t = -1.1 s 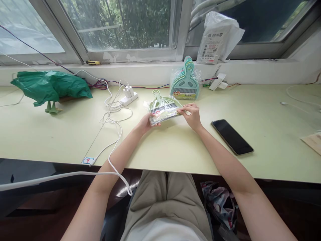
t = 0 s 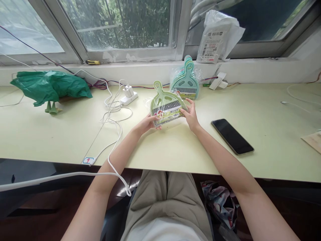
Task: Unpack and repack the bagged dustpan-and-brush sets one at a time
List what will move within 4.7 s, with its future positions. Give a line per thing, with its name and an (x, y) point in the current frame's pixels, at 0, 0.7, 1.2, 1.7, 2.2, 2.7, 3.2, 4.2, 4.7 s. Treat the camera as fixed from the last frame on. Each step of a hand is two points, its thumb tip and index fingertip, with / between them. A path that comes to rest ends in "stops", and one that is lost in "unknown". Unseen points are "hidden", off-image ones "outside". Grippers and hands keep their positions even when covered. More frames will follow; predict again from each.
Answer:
light green dustpan: (165, 105) (168, 103) (168, 103) (169, 103) (170, 104) (180, 97) (186, 88) stops
small green brush with grey bristles: (166, 106) (168, 105) (168, 105) (169, 105) (170, 107) (180, 99) (186, 90) stops
yellow-green paper label card: (168, 115) (169, 113) (169, 114) (169, 115) (169, 115) (178, 106) (184, 97) stops
clear plastic bag: (165, 107) (168, 104) (168, 104) (169, 104) (170, 105) (180, 97) (186, 88) stops
left hand: (160, 120)/(162, 115) (161, 114)/(160, 113) (162, 114)/(160, 113) (159, 117)/(161, 113) (157, 118)/(160, 112) (154, 113)/(153, 108) (156, 117)/(158, 117) (156, 117)/(159, 118) (157, 120)/(162, 121)
right hand: (180, 110)/(183, 102) (180, 111)/(182, 107) (174, 114)/(180, 107) (176, 112)/(179, 105) (178, 112)/(178, 111) (188, 105)/(189, 107) (194, 98)/(197, 97) (194, 107)/(194, 105) (185, 115)/(181, 115)

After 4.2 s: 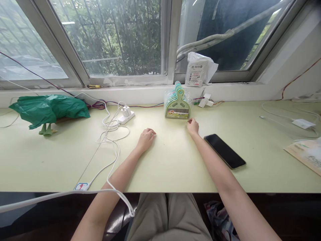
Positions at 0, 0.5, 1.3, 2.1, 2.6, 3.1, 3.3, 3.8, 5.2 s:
light green dustpan: (178, 108) (178, 108) (178, 108) (178, 108) (178, 108) (177, 109) (173, 113) (161, 124) (159, 124)
small green brush with grey bristles: (178, 109) (178, 109) (178, 109) (178, 109) (178, 109) (177, 110) (173, 114) (161, 126) (160, 124)
yellow-green paper label card: (178, 114) (178, 114) (178, 114) (178, 114) (178, 114) (177, 116) (173, 120) (163, 134) (165, 130)
clear plastic bag: (178, 108) (178, 108) (178, 108) (178, 108) (178, 108) (177, 109) (173, 113) (161, 124) (158, 124)
left hand: (154, 135)/(156, 136) (155, 138)/(159, 139) (156, 138)/(159, 139) (156, 138)/(159, 139) (157, 138)/(160, 139) (157, 139)/(161, 139) (157, 139)/(161, 139) (156, 131)/(154, 126) (158, 135)/(157, 127)
right hand: (189, 123)/(188, 122) (180, 132)/(177, 131) (177, 132)/(178, 134) (177, 132)/(178, 134) (188, 121)/(187, 119) (187, 119)/(190, 117) unknown

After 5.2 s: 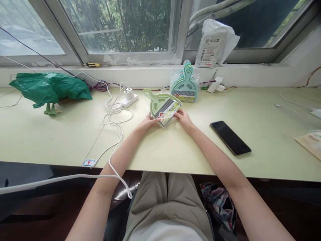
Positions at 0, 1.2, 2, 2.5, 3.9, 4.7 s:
light green dustpan: (163, 107) (169, 111) (171, 110) (167, 112) (167, 128) (166, 129)
small green brush with grey bristles: (164, 108) (170, 111) (172, 110) (168, 112) (164, 127) (194, 111)
yellow-green paper label card: (170, 114) (176, 114) (177, 113) (173, 114) (235, 114) (235, 114)
clear plastic bag: (162, 107) (136, 103) (108, 102) (107, 122) stops
left hand: (162, 119)/(161, 111) (128, 108)/(135, 110) (125, 103)/(139, 102) (159, 115)/(159, 112) (159, 117)/(158, 123) (155, 117)/(157, 119)
right hand: (173, 112)/(176, 111) (178, 111)/(182, 108) (180, 110)/(184, 107) (177, 111)/(178, 108) (165, 120)/(167, 122) (191, 104)/(191, 108)

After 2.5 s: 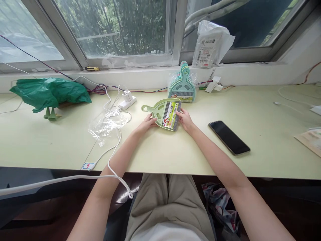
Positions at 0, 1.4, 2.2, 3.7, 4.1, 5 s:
light green dustpan: (165, 113) (165, 129) (165, 130) (160, 128) (158, 125) (175, 130)
small green brush with grey bristles: (166, 113) (163, 128) (192, 111) (185, 122) (185, 124) (175, 129)
yellow-green paper label card: (171, 115) (233, 113) stops
left hand: (157, 116)/(157, 113) (158, 118)/(157, 125) (153, 118)/(155, 120) (151, 118)/(150, 120) (147, 118)/(145, 121) (159, 125)/(162, 122)
right hand: (175, 112)/(176, 109) (163, 121)/(166, 123) (189, 104)/(189, 109) (184, 114)/(187, 115) (181, 118)/(184, 117) (169, 123)/(171, 121)

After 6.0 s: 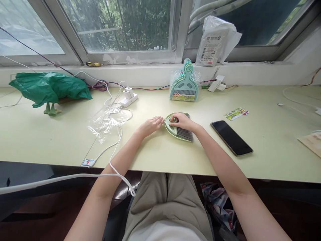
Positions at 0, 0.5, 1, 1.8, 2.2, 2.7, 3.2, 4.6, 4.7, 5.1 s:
light green dustpan: (177, 127) (175, 127) (169, 121) (164, 113) (158, 109) (157, 107) (159, 108) (163, 114) (161, 112) (161, 108)
small green brush with grey bristles: (177, 127) (176, 128) (169, 123) (164, 116) (159, 111) (158, 107) (160, 109) (162, 116) (161, 113) (161, 109)
yellow-green paper label card: (237, 114) (237, 114) (237, 114) (208, 107) (170, 108) (165, 111) (172, 113) (163, 125) (163, 121) (164, 115)
left hand: (158, 123)/(164, 122) (158, 119)/(163, 116) (169, 123)/(168, 114) (160, 117)/(157, 110) (159, 113)/(153, 109) (159, 117)/(151, 107) (156, 112)/(152, 106) (161, 121)/(161, 111) (160, 119)/(158, 110) (158, 115)/(154, 107)
right hand: (169, 125)/(171, 123) (169, 122)/(171, 120) (171, 111)/(173, 113) (206, 109)/(208, 110) (165, 115)/(165, 110) (164, 118)/(166, 111) (175, 114)/(180, 112) (167, 118)/(165, 116) (168, 116)/(170, 107) (164, 116)/(162, 116)

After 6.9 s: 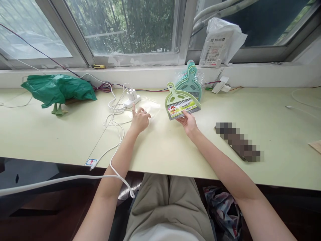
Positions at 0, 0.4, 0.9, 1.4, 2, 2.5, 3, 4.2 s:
light green dustpan: (181, 102) (171, 111) (173, 114) (167, 113) (166, 108) (166, 107) (169, 105) (169, 103)
small green brush with grey bristles: (180, 102) (171, 111) (172, 114) (167, 113) (166, 108) (166, 108) (169, 106) (170, 105)
yellow-green paper label card: (182, 108) (177, 114) (179, 115) (170, 117) (171, 114) (170, 115) (173, 113) (173, 111)
clear plastic bag: (145, 112) (145, 111) (141, 104) (152, 101) (154, 94) (160, 101) (167, 105) (168, 104)
left hand: (148, 118)/(153, 118) (151, 119)/(154, 119) (143, 117)/(147, 107) (150, 117)/(158, 109) (148, 106)/(149, 102) (160, 116)/(163, 113) (164, 118)/(168, 113) (163, 120)/(158, 106)
right hand: (182, 110)/(183, 109) (177, 115)/(175, 114) (179, 116)/(177, 116) (171, 118)/(170, 118) (171, 115)/(169, 115) (170, 115)/(169, 115) (172, 113)/(172, 114) (173, 113)/(173, 113)

